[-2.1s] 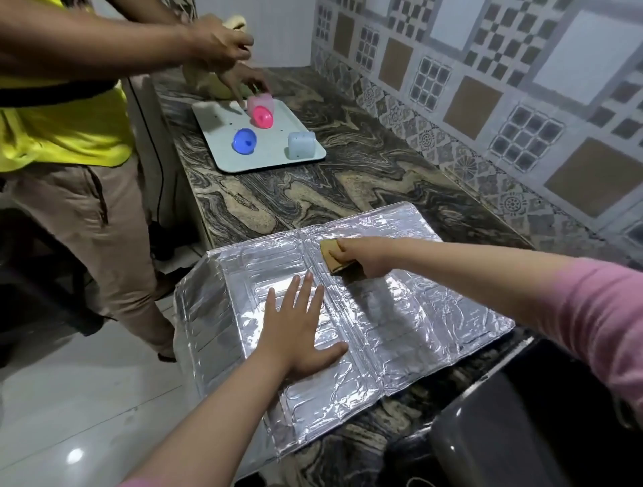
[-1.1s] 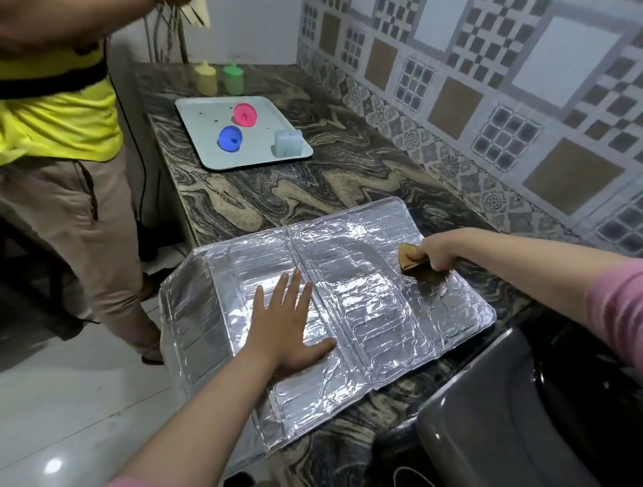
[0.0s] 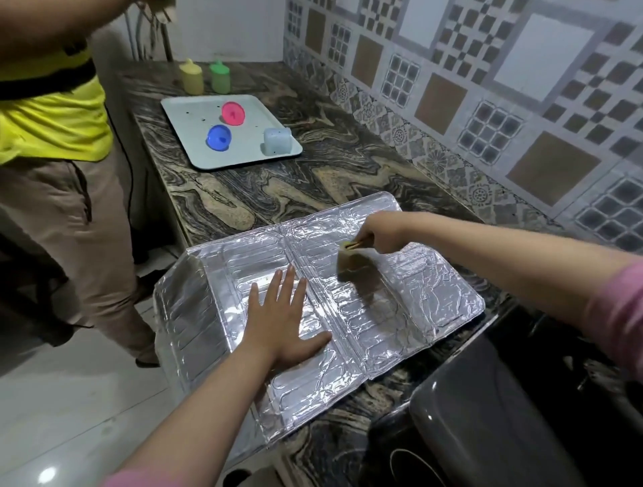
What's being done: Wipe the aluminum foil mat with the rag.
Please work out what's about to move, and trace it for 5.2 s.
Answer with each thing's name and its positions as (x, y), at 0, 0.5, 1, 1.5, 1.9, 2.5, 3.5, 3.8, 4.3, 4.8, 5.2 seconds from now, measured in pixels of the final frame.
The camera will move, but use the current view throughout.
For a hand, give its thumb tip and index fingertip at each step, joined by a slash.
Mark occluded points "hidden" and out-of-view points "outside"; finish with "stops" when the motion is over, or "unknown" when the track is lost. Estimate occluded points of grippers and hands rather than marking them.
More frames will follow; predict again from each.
yellow-brown rag: (354, 246) (378, 290) (412, 339) (414, 262) (426, 285) (387, 320) (400, 249) (438, 302) (426, 267) (379, 287) (399, 287)
left hand: (330, 331)/(303, 272) (329, 331)/(303, 273) (330, 331)/(303, 272) (331, 329)/(304, 272) (330, 330)/(303, 272) (331, 330)/(303, 272) (331, 330)/(305, 272) (332, 330)/(305, 272) (335, 325)/(305, 269) (340, 319)/(310, 265) (342, 318)/(313, 263)
right hand: (384, 240)/(357, 248) (407, 279)/(381, 297) (435, 310)/(424, 340) (432, 294)/(433, 289) (425, 300)/(431, 303) (377, 324)/(376, 324) (424, 271)/(420, 265) (423, 291)/(430, 298) (439, 258)/(433, 269) (418, 277)/(382, 299) (421, 265)/(407, 289)

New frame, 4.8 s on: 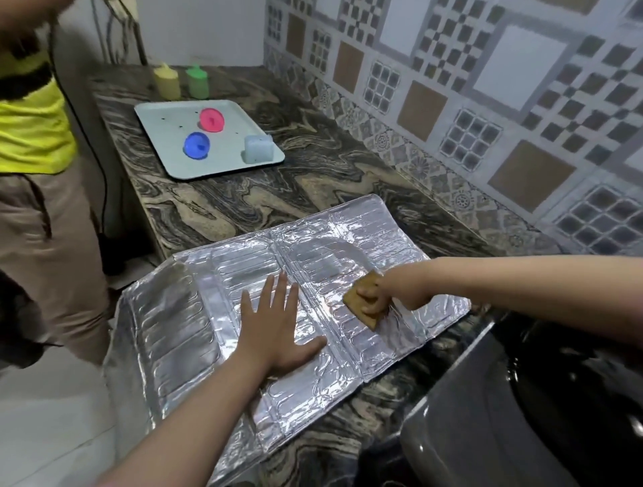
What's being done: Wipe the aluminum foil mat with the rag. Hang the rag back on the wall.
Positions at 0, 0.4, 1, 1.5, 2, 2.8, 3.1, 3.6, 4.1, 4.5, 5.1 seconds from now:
yellow-brown rag: (366, 299) (385, 298) (402, 252) (413, 227) (326, 243) (415, 283) (404, 261) (330, 249) (289, 252) outside hidden
aluminum foil mat: (281, 319) (280, 318) (288, 305) (294, 297) (291, 304) (289, 303) (291, 311) stops
left hand: (326, 336)/(295, 278) (329, 334)/(298, 276) (366, 310)/(335, 261) (394, 283)/(366, 242) (339, 320)/(291, 253) (359, 308)/(311, 245) (359, 284)/(318, 245) (321, 221)/(317, 226) (333, 199)/(313, 198) (487, 198)/(482, 192) outside
right hand: (405, 289)/(369, 312) (408, 277)/(394, 300) (406, 238)/(391, 255) (421, 225)/(403, 232) (342, 266)/(327, 250) (428, 273)/(405, 287) (421, 256)/(400, 262) (339, 226)/(323, 228) (321, 206)/(318, 180) (523, 215)/(547, 215) unknown

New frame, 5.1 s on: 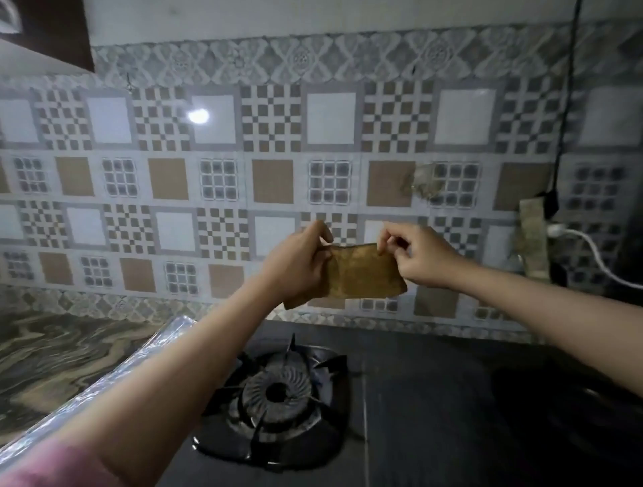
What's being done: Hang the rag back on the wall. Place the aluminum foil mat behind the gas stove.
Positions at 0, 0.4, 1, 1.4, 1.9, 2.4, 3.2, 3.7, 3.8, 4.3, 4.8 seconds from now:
yellow-brown rag: (352, 272) (421, 234) (433, 202) (425, 218) stops
aluminum foil mat: (126, 370) (126, 370) (126, 370) (126, 370) (126, 370) (126, 370) (126, 370) outside outside outside outside
left hand: (327, 247)/(330, 236) (403, 237)/(407, 218) (412, 209)/(419, 190) (415, 219)/(419, 210) (411, 221)/(405, 199) (337, 233)/(319, 201) outside outside outside outside outside
right hand: (393, 249)/(379, 254) (446, 221)/(444, 221) (440, 201)/(441, 193) (440, 227)/(434, 218) (445, 205)/(442, 197) (369, 224)/(364, 219) (81, 374)/(92, 370) (36, 477)/(12, 449) (45, 473)/(18, 445) (20, 427)/(13, 386) outside/(33, 302)

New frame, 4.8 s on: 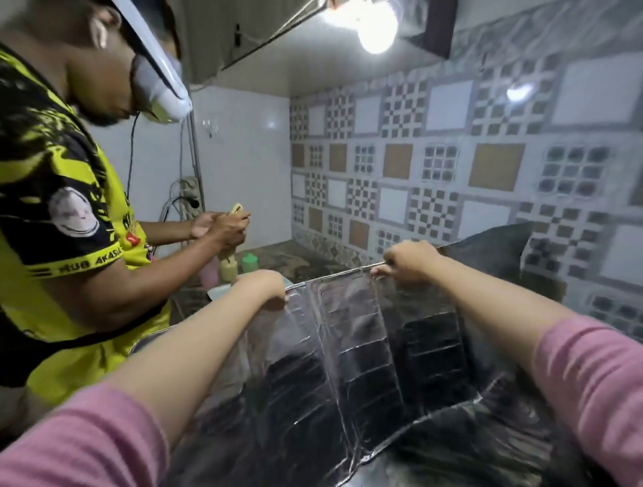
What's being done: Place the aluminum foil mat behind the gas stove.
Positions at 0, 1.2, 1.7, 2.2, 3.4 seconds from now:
aluminum foil mat: (352, 362) outside outside outside outside
left hand: (287, 299)/(267, 294) (589, 246)/(568, 244) (607, 256)/(597, 259) (609, 279)/(596, 276) (637, 286)/(609, 289)
right hand: (370, 271)/(390, 270) outside outside outside outside

